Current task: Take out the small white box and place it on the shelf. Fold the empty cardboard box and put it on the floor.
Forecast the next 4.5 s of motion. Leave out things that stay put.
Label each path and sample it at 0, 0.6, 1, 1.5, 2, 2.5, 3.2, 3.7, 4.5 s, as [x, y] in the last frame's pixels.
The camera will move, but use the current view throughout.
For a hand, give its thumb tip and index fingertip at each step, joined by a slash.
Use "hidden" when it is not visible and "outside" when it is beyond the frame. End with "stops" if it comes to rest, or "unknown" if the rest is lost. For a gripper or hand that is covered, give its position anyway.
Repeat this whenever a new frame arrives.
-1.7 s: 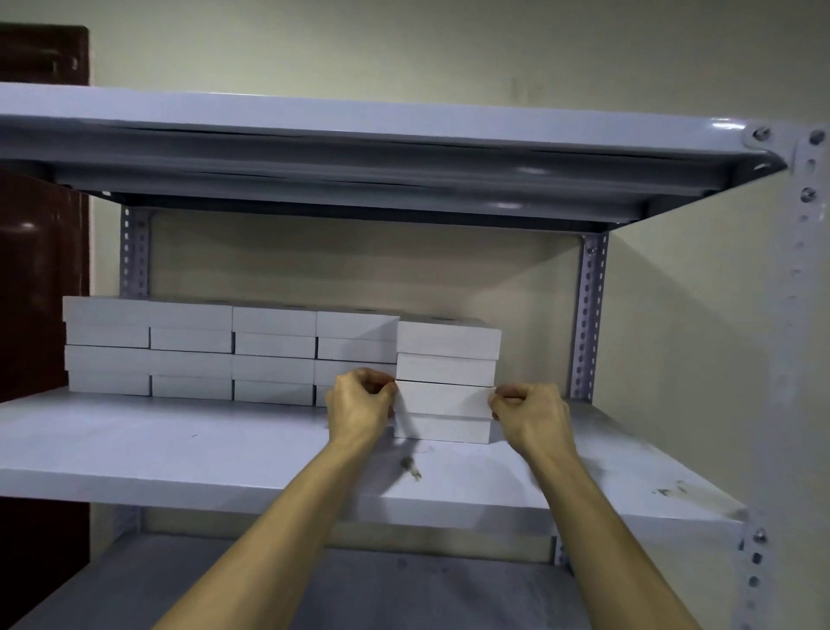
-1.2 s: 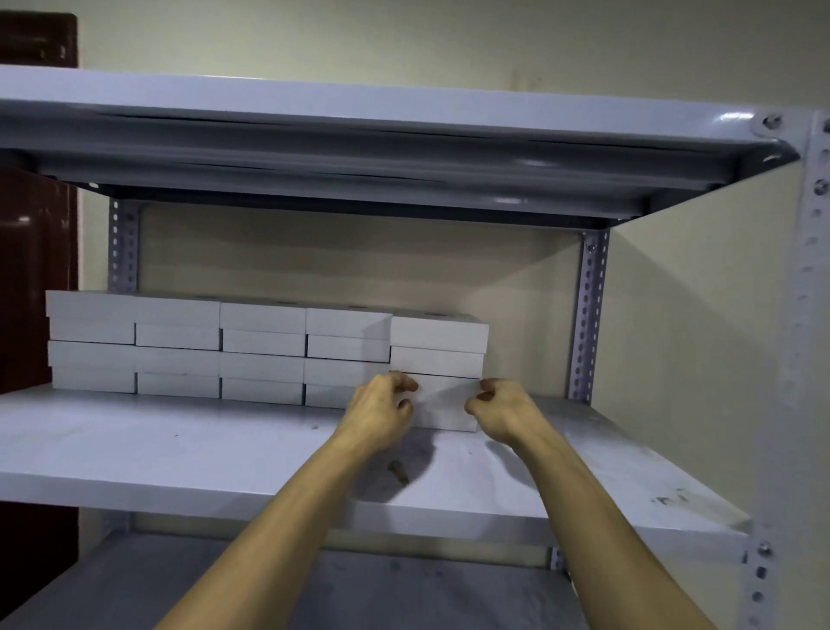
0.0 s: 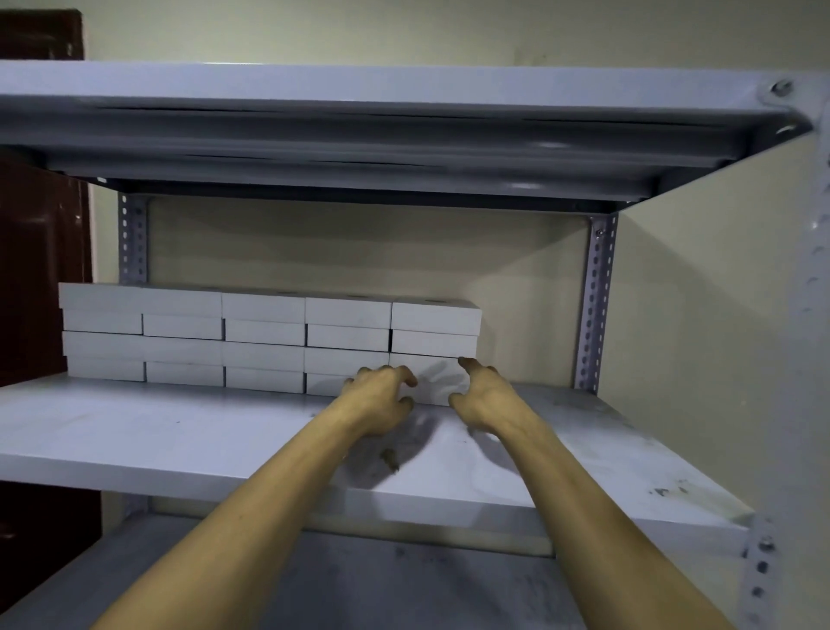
left hand: [407, 394]/[413, 376] [343, 397]/[351, 374] [212, 434]/[226, 407] outside outside unknown
right hand: [454, 393]/[460, 354] [376, 404]/[384, 363] [248, 428]/[258, 384] [6, 545]/[19, 489] outside outside unknown

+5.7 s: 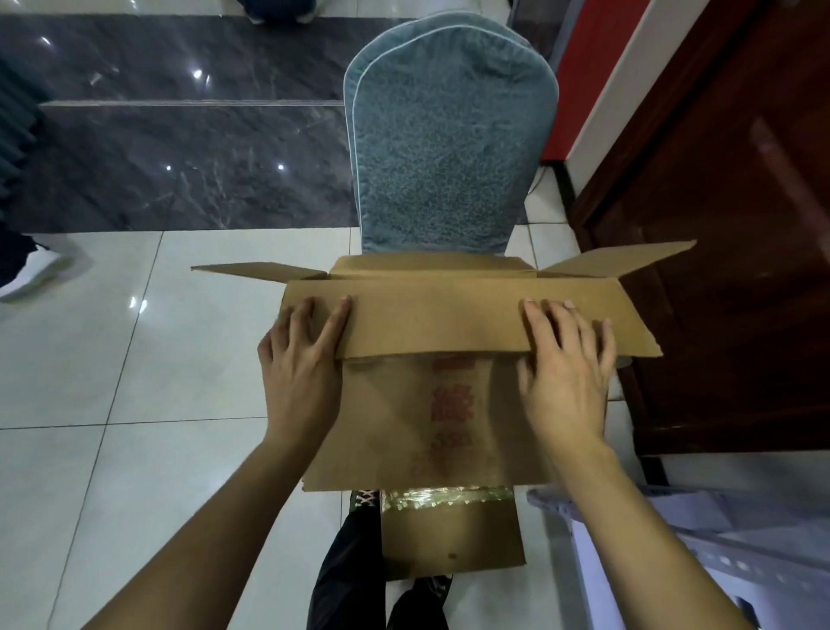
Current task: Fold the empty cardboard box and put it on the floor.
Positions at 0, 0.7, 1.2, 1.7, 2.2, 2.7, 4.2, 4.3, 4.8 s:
large brown cardboard box with red print: [447, 357] [445, 360] [441, 362] [442, 378] [454, 378] [460, 376] [453, 290] [454, 291] [454, 271]
left hand: [328, 345]/[336, 298] [329, 353]/[300, 290] [349, 474]/[328, 413] [341, 471]/[314, 413] [372, 469]/[320, 406] [374, 377]/[320, 330] [420, 347]/[407, 276] [418, 350]/[411, 287] [450, 391]/[449, 347]
right hand: [529, 361]/[538, 301] [468, 458]/[490, 398] [502, 453]/[529, 399] [537, 448]/[595, 415] [566, 440]/[620, 430] [591, 375]/[642, 364] [491, 370]/[522, 322] [493, 369]/[522, 324] [511, 397]/[543, 359]

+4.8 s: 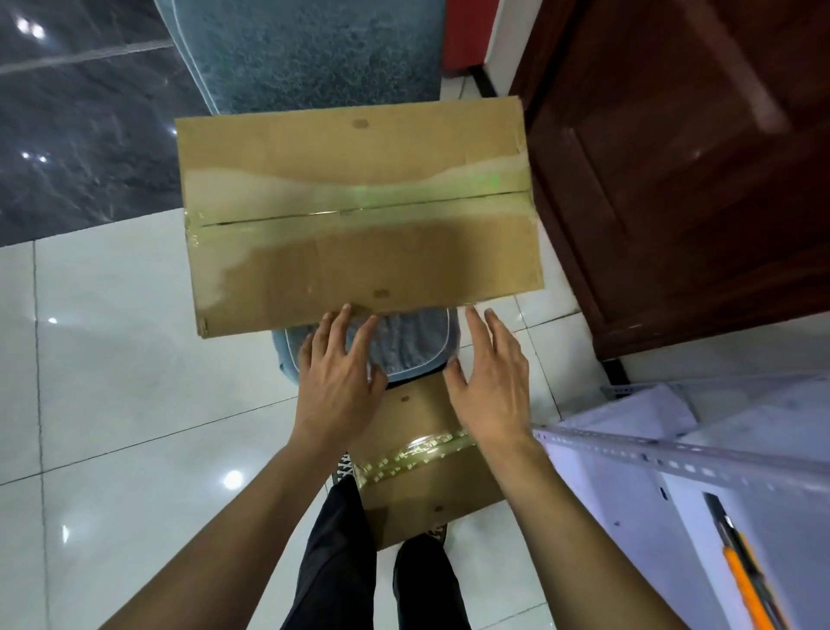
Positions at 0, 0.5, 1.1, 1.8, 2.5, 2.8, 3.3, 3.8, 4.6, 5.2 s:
orange utility knife: [744, 566] [744, 566] [744, 566] [757, 573] [677, 560] [613, 493] [482, 392] [348, 302] [216, 205] [179, 186]
left hand: [381, 366]/[370, 316] [480, 443]/[482, 390] [628, 536]/[633, 512] [680, 569]/[687, 553] [628, 532]/[633, 511] [568, 476]/[579, 458] [439, 391]/[451, 368] [323, 318]/[333, 299] [266, 274]/[256, 242] [286, 291]/[255, 249]
right hand: [450, 357]/[477, 306] [535, 434]/[567, 386] [699, 569]/[715, 541] [744, 606]/[765, 582] [650, 574]/[666, 545] [592, 508]/[603, 478] [478, 416]/[484, 375] [373, 337]/[367, 295] [262, 216]/[255, 212] [221, 194]/[206, 190]

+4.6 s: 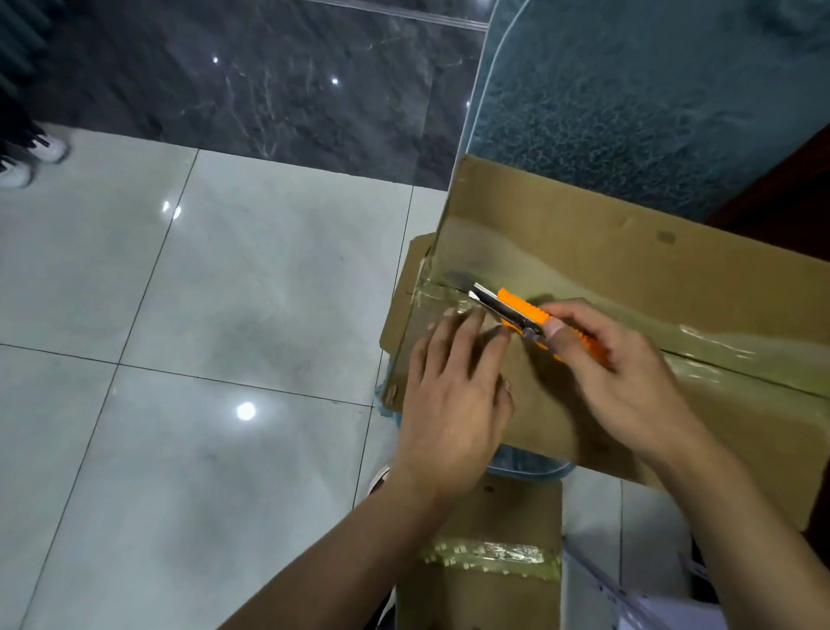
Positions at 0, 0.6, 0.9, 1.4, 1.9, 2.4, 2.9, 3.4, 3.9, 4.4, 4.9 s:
orange utility knife: [532, 321] [508, 285] [512, 283] [610, 319] [821, 394] outside outside outside outside outside outside
left hand: [497, 379]/[496, 332] [494, 394]/[482, 331] [492, 393]/[482, 329] [492, 398]/[481, 331] [499, 400]/[486, 334] [685, 450]/[697, 385] [683, 453]/[699, 394] [678, 462]/[704, 402] [686, 468]/[705, 406] [688, 486]/[699, 420] [702, 451]/[715, 386]
right hand: [544, 328]/[534, 317] [516, 288]/[495, 270] [527, 283]/[501, 267] [620, 324]/[596, 309] outside/[808, 383] outside outside outside outside outside outside

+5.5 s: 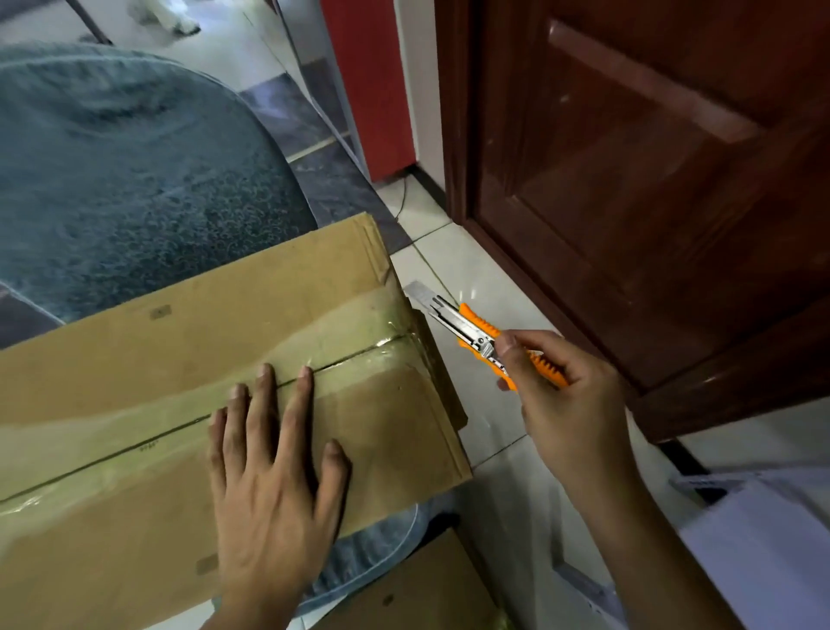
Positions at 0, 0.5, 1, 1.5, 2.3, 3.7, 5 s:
orange utility knife: [490, 344] [491, 349] [495, 358] [509, 376] [495, 388] [515, 515] outside
left hand: [327, 441]/[297, 375] [331, 440]/[301, 373] [329, 438]/[301, 371] [330, 433]/[302, 366] [332, 431]/[302, 366] [348, 466]/[338, 399] outside
right hand: [507, 347]/[496, 339] [510, 350]/[493, 341] [512, 363]/[500, 354] [521, 386]/[510, 378] [497, 400]/[500, 382] [538, 521]/[517, 530] outside

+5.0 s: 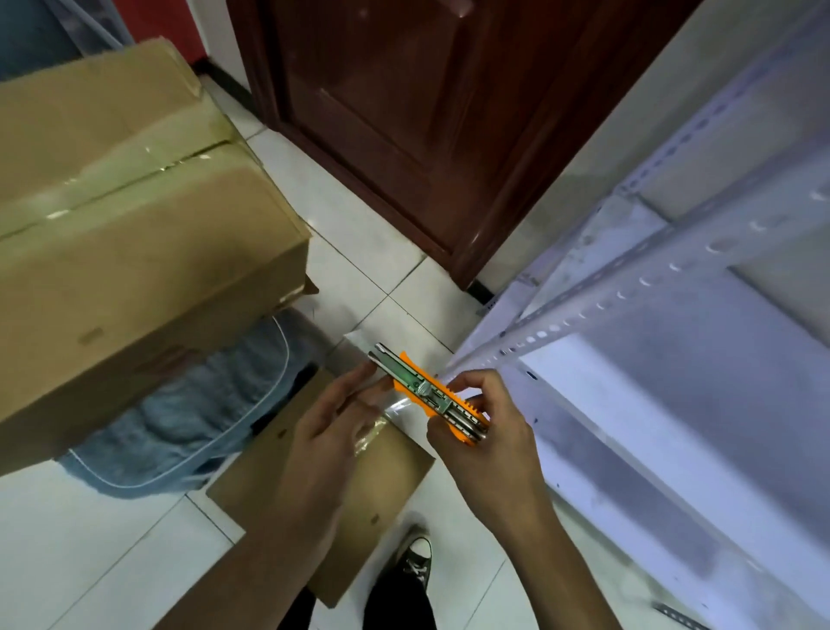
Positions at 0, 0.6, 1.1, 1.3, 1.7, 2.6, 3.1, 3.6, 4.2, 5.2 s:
large brown cardboard box with red print: [130, 247] [130, 247] [130, 247] [130, 247] [130, 247] [130, 247] [130, 247] [130, 247] [130, 247] [167, 246]
orange utility knife: [428, 394] [589, 458] [648, 412] [642, 392] [633, 391] [625, 391] [625, 391] hidden hidden hidden
left hand: [386, 406]/[394, 369] [553, 468]/[559, 437] [637, 416]/[662, 421] [638, 393]/[658, 395] [629, 396]/[645, 399] [483, 416]/[501, 396] [273, 442]/[296, 407] outside/[9, 425] outside outside
right hand: [442, 431]/[454, 398] [604, 497]/[617, 469] [660, 443]/[665, 419] [656, 419]/[658, 402] [649, 422]/[651, 414] [532, 422]/[536, 394] [333, 409]/[332, 377] [80, 416]/[73, 383] outside outside

